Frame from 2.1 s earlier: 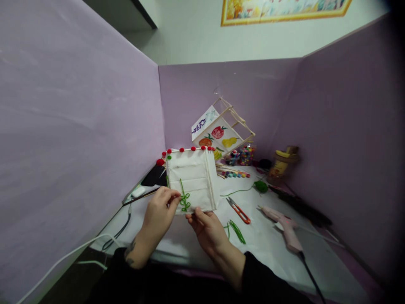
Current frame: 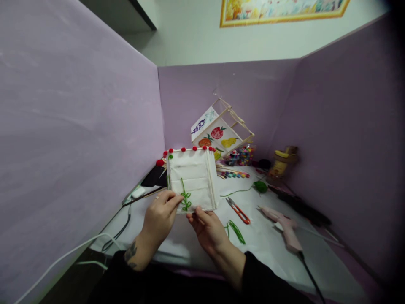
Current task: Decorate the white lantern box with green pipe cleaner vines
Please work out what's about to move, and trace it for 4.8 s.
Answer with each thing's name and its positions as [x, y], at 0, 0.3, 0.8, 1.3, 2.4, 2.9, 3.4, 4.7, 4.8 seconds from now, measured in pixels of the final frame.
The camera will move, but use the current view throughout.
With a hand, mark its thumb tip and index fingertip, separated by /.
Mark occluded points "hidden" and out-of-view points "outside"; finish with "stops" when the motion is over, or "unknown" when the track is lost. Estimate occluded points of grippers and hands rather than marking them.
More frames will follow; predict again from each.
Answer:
left hand: [178, 202]/[184, 198] [176, 201]/[183, 198] [177, 200]/[183, 197] [177, 202]/[183, 199] [176, 201]/[179, 194] [178, 197]/[182, 193] [178, 195]/[184, 192] [178, 214]/[183, 200] [179, 213]/[183, 200]

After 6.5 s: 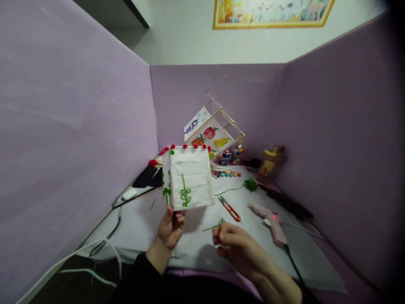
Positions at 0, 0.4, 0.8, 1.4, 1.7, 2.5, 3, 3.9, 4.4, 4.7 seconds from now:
orange thread snips: [230, 209] [230, 207] [230, 209] [231, 206] [225, 222] [220, 222] [221, 224] stops
right hand: [220, 235]/[225, 237] [236, 219]/[234, 224] [239, 225]/[236, 226] [238, 214]/[235, 217] [232, 227]/[228, 222] [225, 224]/[226, 222] stops

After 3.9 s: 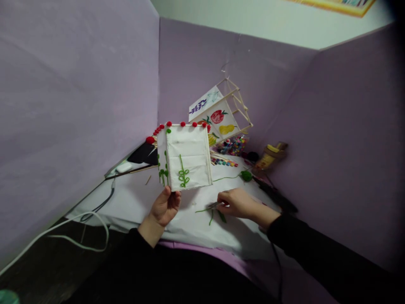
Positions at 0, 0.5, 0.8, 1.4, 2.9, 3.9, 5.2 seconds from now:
orange thread snips: [214, 205] [213, 208] [213, 208] [213, 205] [213, 191] [220, 188] [220, 188]
pink hot glue gun: [256, 200] [256, 200] [256, 200] [256, 200] hidden hidden [260, 193]
short green yarn piece: [201, 211] [201, 211] [201, 211] [201, 211] [201, 211] [217, 181] [221, 196]
right hand: [220, 207]/[220, 204] [218, 209]/[219, 206] [218, 208]/[219, 207] [218, 206]/[219, 203] [218, 189]/[216, 189] [222, 185]/[222, 188] [257, 208]/[263, 201]

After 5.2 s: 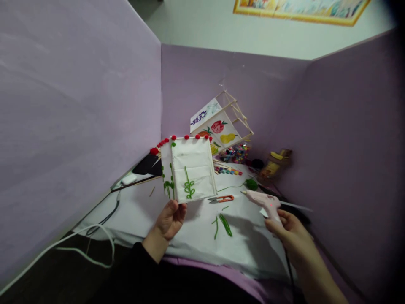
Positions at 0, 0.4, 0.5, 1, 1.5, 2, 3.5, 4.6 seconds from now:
pink hot glue gun: [267, 203] [247, 199] [237, 194] [224, 193] [221, 196] stops
left hand: [178, 203]/[175, 201] [176, 206]/[174, 205] [177, 208]/[173, 205] [172, 210]/[172, 208] [173, 211]/[171, 210] [174, 211]/[174, 206] [174, 211]/[175, 207] [174, 211]/[173, 210]
right hand: [264, 220]/[270, 212] [237, 215]/[239, 210] [224, 210]/[228, 206] [215, 205]/[210, 201] [209, 206]/[211, 209] [209, 205]/[214, 216] stops

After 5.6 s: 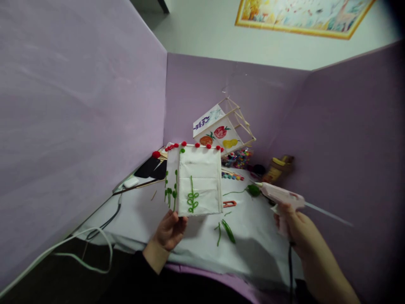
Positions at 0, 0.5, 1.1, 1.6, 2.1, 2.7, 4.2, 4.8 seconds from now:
pink hot glue gun: [283, 199] [260, 222] stops
short green yarn piece: [227, 214] [227, 214] [218, 204] [205, 192] [196, 187] [197, 186] [200, 184] [200, 183]
right hand: [281, 201]/[274, 218] [261, 220]/[269, 232] [227, 211]/[226, 214] [213, 191]/[206, 191] [199, 187]/[194, 186] [205, 182]/[198, 182] [262, 208]/[255, 206] [215, 260]/[206, 254]

